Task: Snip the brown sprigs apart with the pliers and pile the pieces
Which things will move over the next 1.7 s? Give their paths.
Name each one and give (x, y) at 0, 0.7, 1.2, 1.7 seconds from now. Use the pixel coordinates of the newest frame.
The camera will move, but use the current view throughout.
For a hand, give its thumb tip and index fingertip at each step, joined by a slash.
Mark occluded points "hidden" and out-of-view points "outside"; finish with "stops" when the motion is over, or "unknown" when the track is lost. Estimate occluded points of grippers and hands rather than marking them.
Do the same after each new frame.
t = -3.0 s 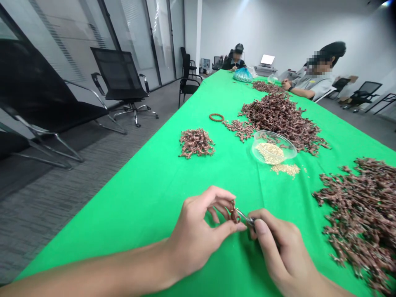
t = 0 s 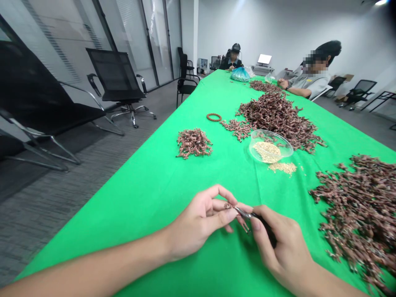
small black-handled pliers: (252, 217) (252, 218) (254, 213) (257, 206)
left hand: (242, 211)/(236, 207) (242, 213)/(238, 211) (238, 199)/(238, 200) (242, 219)/(232, 205)
right hand: (251, 224)/(249, 226) (250, 225)/(249, 224) (253, 217)/(250, 221) (260, 206)/(257, 224)

